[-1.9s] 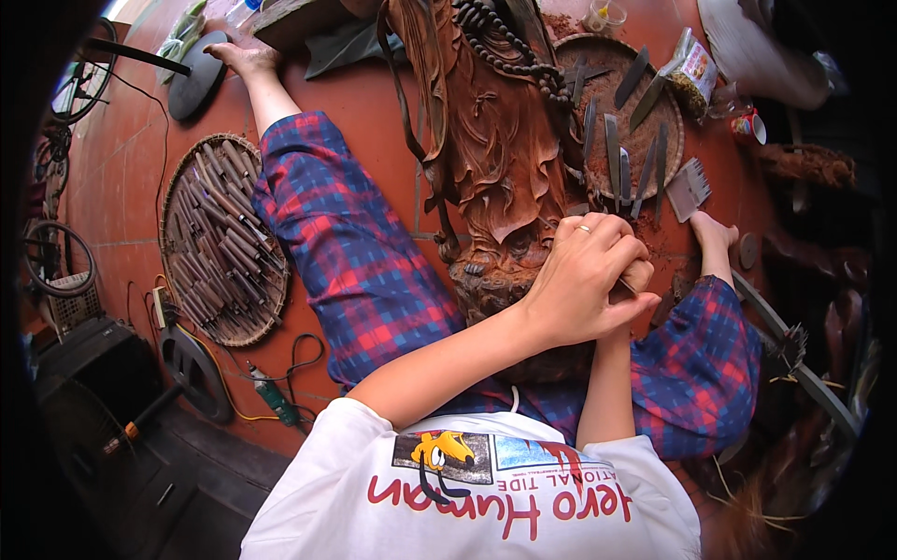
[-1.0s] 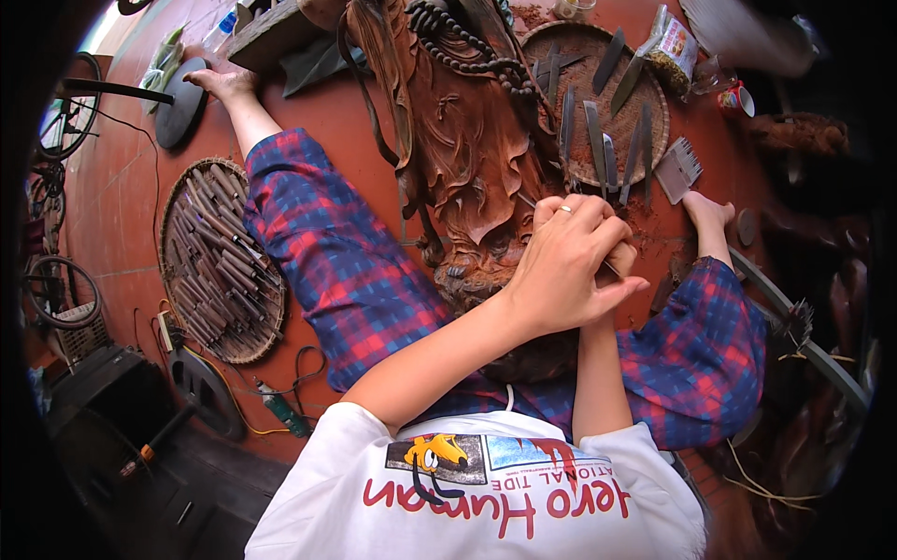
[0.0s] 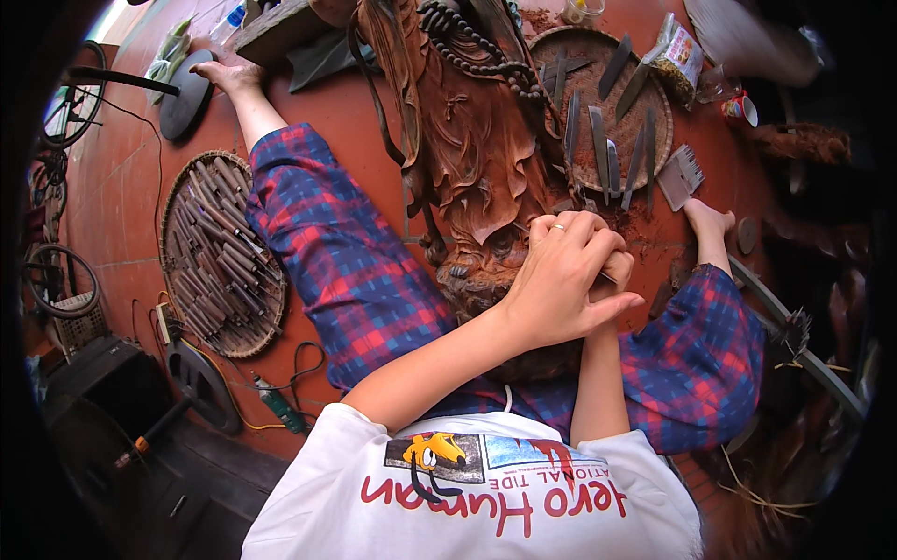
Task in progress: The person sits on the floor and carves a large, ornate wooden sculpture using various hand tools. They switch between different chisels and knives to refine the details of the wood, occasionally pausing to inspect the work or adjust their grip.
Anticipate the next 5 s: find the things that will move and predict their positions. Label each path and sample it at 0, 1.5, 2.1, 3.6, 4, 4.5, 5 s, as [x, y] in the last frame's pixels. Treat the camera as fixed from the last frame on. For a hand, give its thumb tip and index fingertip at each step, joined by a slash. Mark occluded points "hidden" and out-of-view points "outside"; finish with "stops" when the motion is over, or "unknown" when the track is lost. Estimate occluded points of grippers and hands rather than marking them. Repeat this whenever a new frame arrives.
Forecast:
large carved wooden statue: [479, 179] [479, 179] [480, 162] [486, 127] [484, 132] [464, 145] [473, 150]
flat dark metal scraper blade: hidden [601, 279] [647, 252] [591, 153] stops
dark wooden block: hidden hidden hidden hidden hidden [591, 245] [588, 217]
left hand: [632, 302]/[620, 250] [424, 220]/[438, 216] [426, 218]/[435, 216] [458, 228]/[483, 231] [461, 227]/[486, 227] [428, 240]/[448, 233] [438, 234]/[456, 232]
right hand: [556, 251]/[566, 255] [618, 276]/[616, 255] [662, 246]/[649, 240] [614, 227]/[593, 238] [616, 225]/[594, 237] [572, 233]/[559, 248] [584, 222]/[584, 225]

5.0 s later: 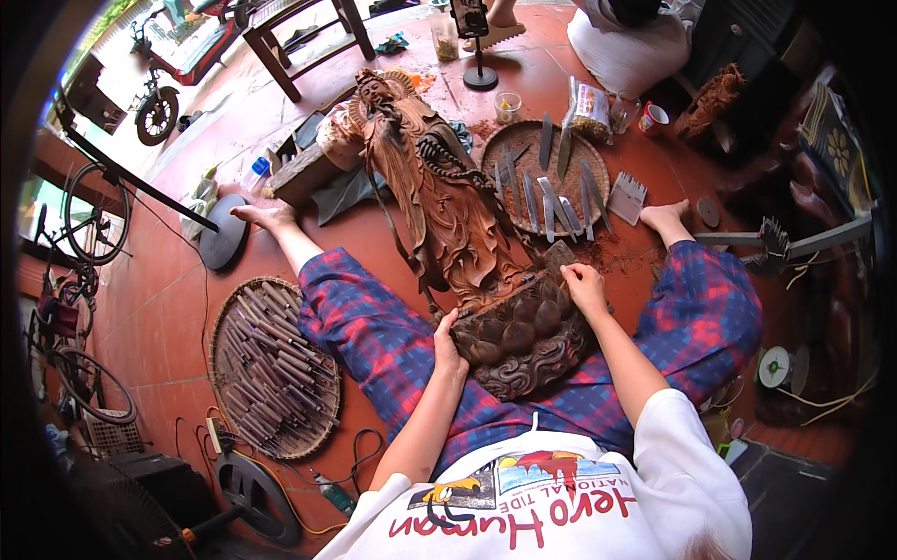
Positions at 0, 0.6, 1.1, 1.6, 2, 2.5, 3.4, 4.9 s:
dark wooden block: [563, 263] [575, 275] [579, 277] [574, 271] stops
left hand: [453, 310]/[467, 307] [455, 308]/[461, 306] [458, 311]/[458, 310] [419, 307]/[404, 301] [346, 302]/[324, 295] [358, 296]/[338, 288] stops
right hand: [561, 268]/[564, 272] [580, 299]/[587, 283] [588, 289]/[591, 282] [581, 261]/[585, 251] [531, 286]/[531, 272] [536, 289]/[533, 278] [532, 285]/[530, 275] [573, 223]/[580, 223]

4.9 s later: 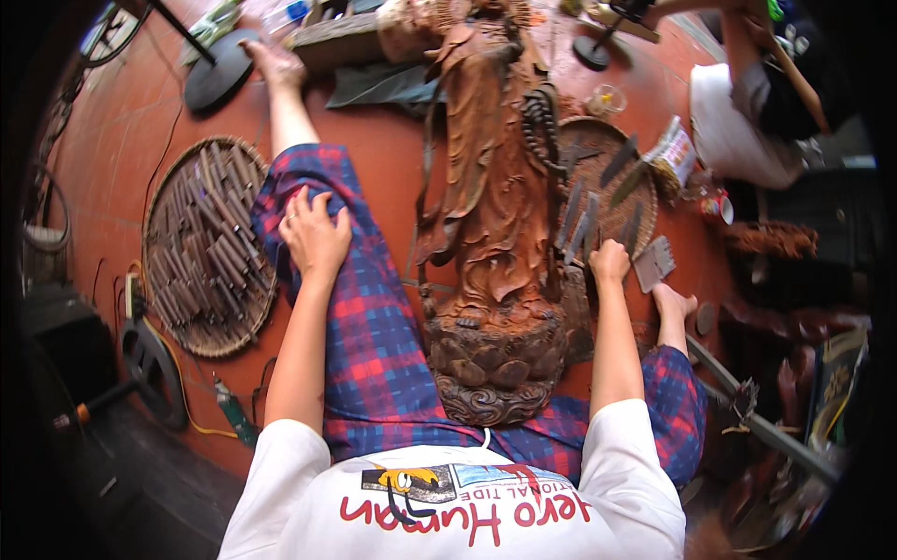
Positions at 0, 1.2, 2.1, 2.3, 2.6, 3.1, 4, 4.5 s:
flat dark metal scraper blade: [582, 228] [475, 256] [483, 245] [473, 255] [483, 255] [486, 258] [497, 266] [504, 264]
left hand: [337, 212]/[321, 197] [499, 306]/[487, 246] [494, 292]/[487, 234] [487, 294]/[484, 239] [492, 293]/[490, 238] [496, 293]/[495, 248] [519, 341]/[512, 254] [524, 344]/[518, 254]
right hand: [596, 247]/[602, 251] [498, 243]/[508, 244] [497, 230]/[507, 228] [490, 234]/[501, 231] [498, 236]/[503, 233] [507, 240]/[508, 235] stops

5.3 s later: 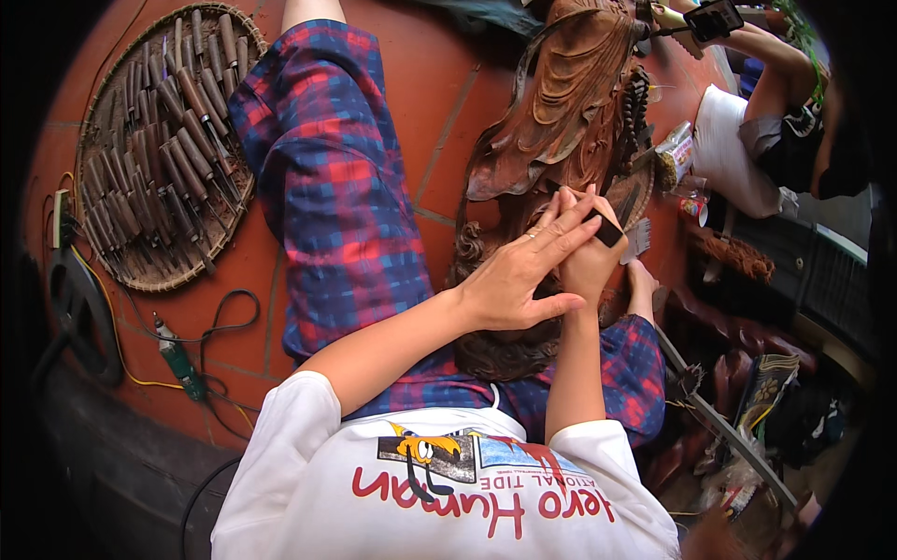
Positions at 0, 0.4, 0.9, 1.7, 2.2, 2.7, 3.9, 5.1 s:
flat dark metal scraper blade: [601, 225] [606, 222] [590, 210] [608, 229] [588, 213] [604, 206] stops

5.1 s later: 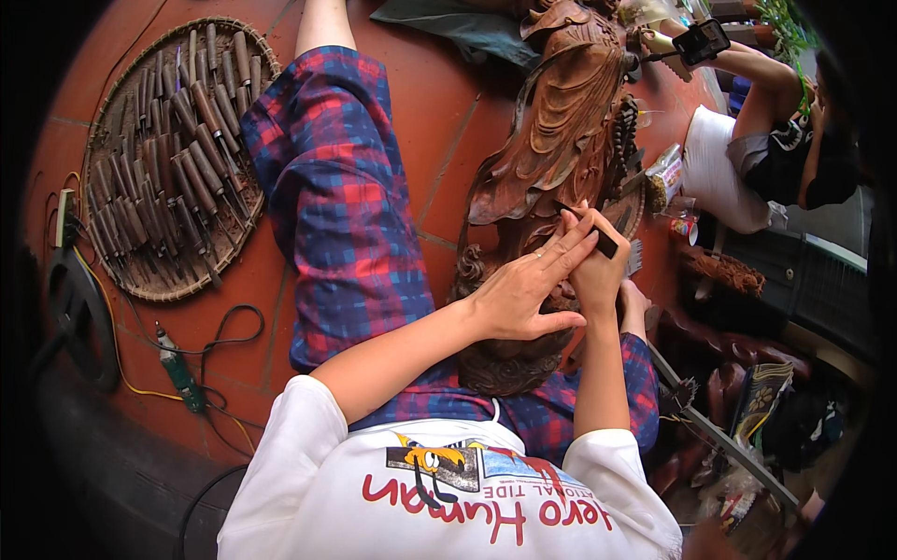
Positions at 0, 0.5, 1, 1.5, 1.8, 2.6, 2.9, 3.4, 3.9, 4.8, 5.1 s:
flat dark metal scraper blade: [594, 234] [574, 242] [587, 246] [593, 246] [594, 247] [579, 246] [579, 243] [607, 244] [597, 238] [604, 214] [602, 219]
right hand: [564, 219]/[568, 216] [555, 221]/[562, 220] [558, 223]/[565, 217] [558, 224]/[563, 217] [561, 226]/[564, 217] [554, 224]/[561, 219] [552, 220]/[562, 217] [584, 226]/[583, 227] [572, 218]/[576, 206] [571, 204]/[568, 201] [573, 205]/[570, 200]

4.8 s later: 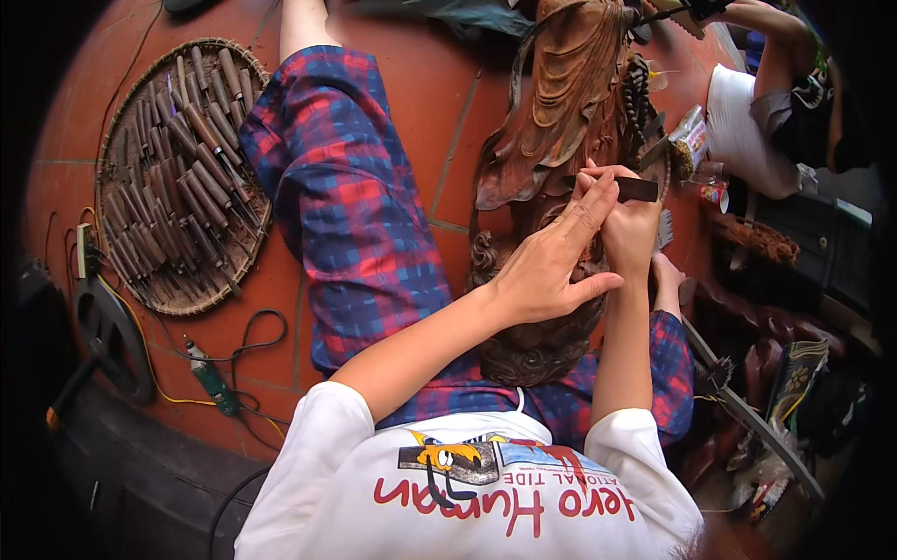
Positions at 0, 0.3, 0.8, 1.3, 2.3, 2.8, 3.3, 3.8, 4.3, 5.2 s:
flat dark metal scraper blade: [625, 188] [624, 193] [673, 268] [624, 265] [627, 180] [631, 170] [631, 164] [625, 173] [618, 178] [607, 176]
left hand: [613, 294]/[607, 188] [613, 293]/[610, 192] [546, 341]/[572, 332] [542, 342]/[565, 334] [636, 284]/[626, 195] [642, 282]/[628, 183] [642, 279]/[620, 177] [640, 288]/[610, 177] [628, 288]/[599, 180] [628, 281]/[598, 172]
right hand: [588, 178]/[585, 175] [590, 180]/[587, 174] [669, 256]/[660, 238] [602, 257]/[600, 247] [587, 182]/[582, 176] [589, 178]/[588, 170] [592, 167]/[589, 164] [582, 177]/[580, 170] [578, 178]/[579, 170] [571, 178]/[573, 171]

